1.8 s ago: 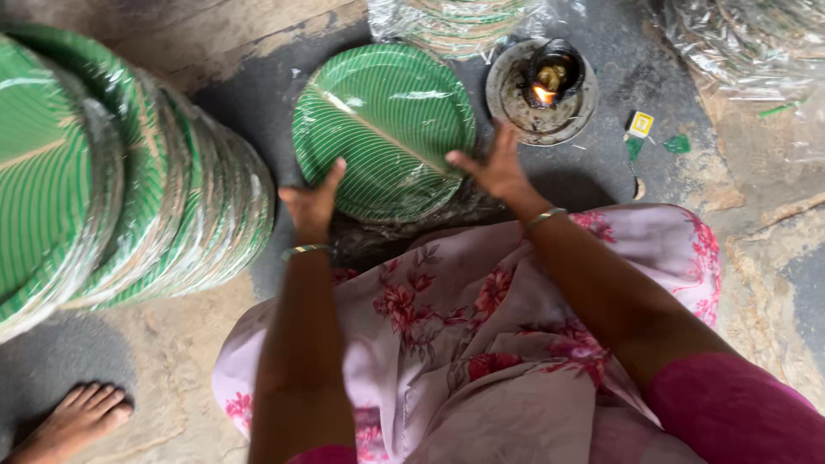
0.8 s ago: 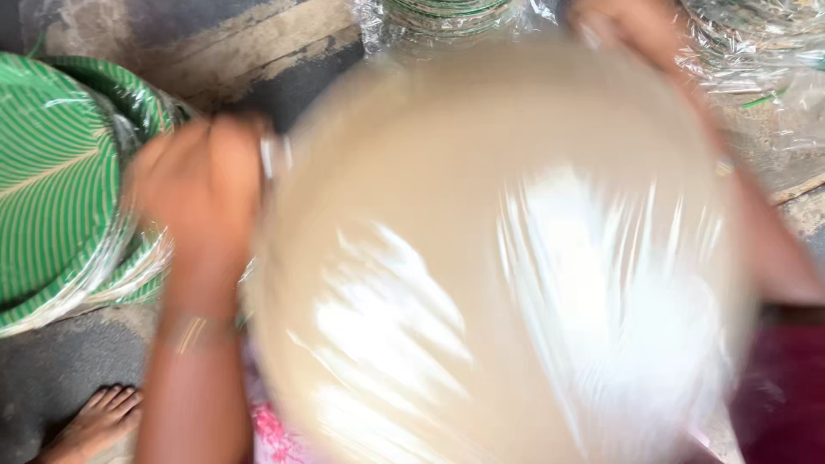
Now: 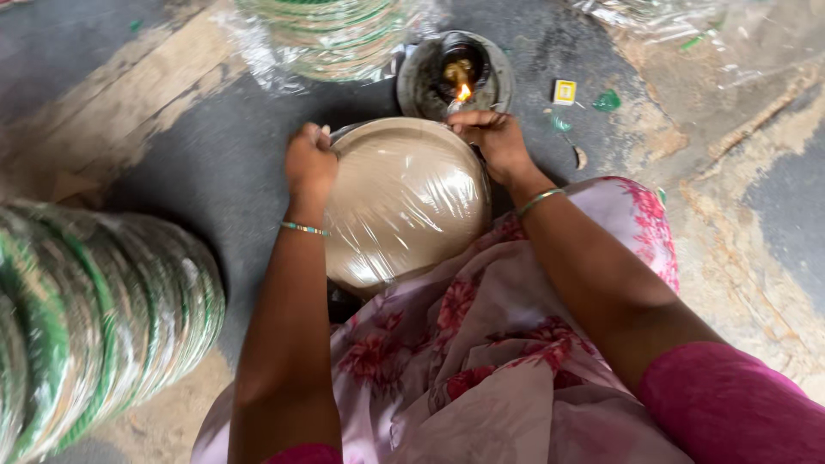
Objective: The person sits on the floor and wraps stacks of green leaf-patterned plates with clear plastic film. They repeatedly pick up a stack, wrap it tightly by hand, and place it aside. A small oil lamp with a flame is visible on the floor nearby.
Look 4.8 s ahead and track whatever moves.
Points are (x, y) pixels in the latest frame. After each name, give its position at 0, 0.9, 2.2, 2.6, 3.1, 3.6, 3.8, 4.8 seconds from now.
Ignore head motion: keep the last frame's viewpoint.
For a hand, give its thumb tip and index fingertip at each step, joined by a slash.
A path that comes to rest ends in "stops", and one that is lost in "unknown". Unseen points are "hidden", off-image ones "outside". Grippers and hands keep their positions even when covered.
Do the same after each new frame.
plastic-wrapped stack of green leaf-patterned plates: (402, 204) (390, 259) (333, 232) (324, 184) (360, 264) (319, 176) (390, 227) (359, 208)
left hand: (324, 131)/(322, 139) (332, 188)/(330, 187) (314, 284)/(253, 244) (298, 276)/(263, 247) (247, 298)/(244, 295) (211, 202)/(203, 187) (279, 181)/(277, 185) (272, 152)/(278, 144)
right hand: (459, 129)/(458, 122) (362, 204)/(355, 191) (437, 176)/(417, 136) (423, 204)/(425, 190) (485, 196)/(473, 183) (438, 138)/(429, 143) (442, 139)/(444, 142) (414, 177)/(399, 152)

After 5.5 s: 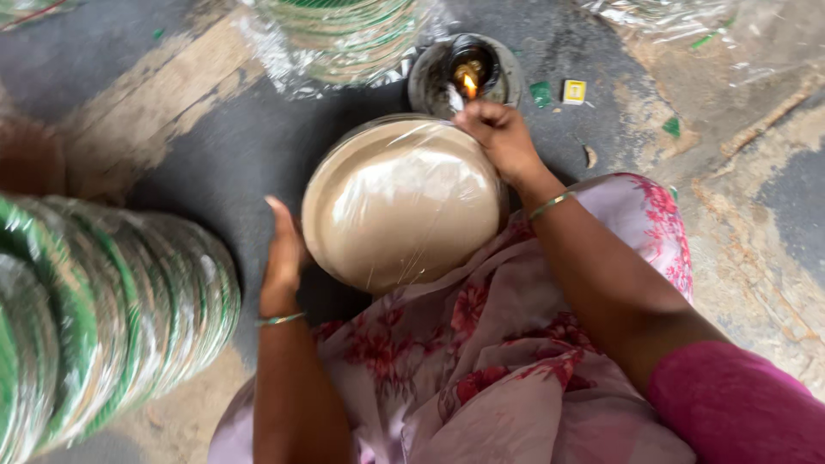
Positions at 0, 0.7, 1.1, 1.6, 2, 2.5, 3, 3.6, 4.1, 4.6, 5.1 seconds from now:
plastic-wrapped stack of green leaf-patterned plates: (404, 204) (372, 214) (151, 194) outside outside stops
plastic-wrapped stack of green leaf-patterned plates: outside outside outside outside outside outside outside (252, 198) (289, 189) (275, 188) (369, 356)
left hand: (284, 191)/(308, 202) (319, 244)/(254, 194) outside (6, 453)/outside (127, 265)/(38, 237) outside outside (39, 243)/(64, 240) (247, 250)/(205, 270) (261, 269)/(278, 272) (152, 419)/(135, 415)
right hand: (453, 120)/(452, 123) (460, 184)/(437, 147) (238, 295)/(220, 249) outside (361, 217)/(336, 190) (391, 176)/(381, 145) (418, 137)/(428, 94) (403, 121)/(393, 129) (366, 193)/(393, 154) (370, 201)/(380, 211) (444, 148)/(433, 131)

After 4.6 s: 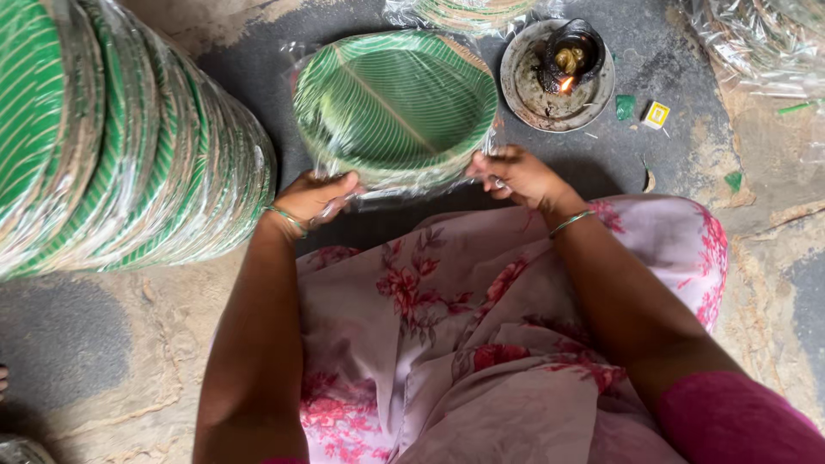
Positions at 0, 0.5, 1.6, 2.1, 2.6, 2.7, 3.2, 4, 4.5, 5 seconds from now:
plastic-wrapped stack of green leaf-patterned plates: (394, 113) (506, 281) (499, 161) (496, 167) (499, 185) (500, 175) (479, 165) (436, 131) (450, 127) (508, 45)
left hand: (352, 183)/(358, 195) (313, 257)/(305, 245) (467, 65)/(460, 68) (469, 79)/(480, 71) (399, 77)/(403, 92) (386, 103)/(398, 130) (436, 156)/(404, 145) (417, 212)/(399, 141) (401, 201)/(393, 191) (328, 40)/outside
right hand: (477, 161)/(475, 174) (648, 118)/(636, 101) (580, 113)/(592, 108) (541, 140)/(533, 121) (541, 115)/(544, 112) (580, 100)/(576, 104) (565, 112)/(561, 117) (516, 148)/(516, 130) (523, 180)/(517, 175) (553, 52)/(552, 68)

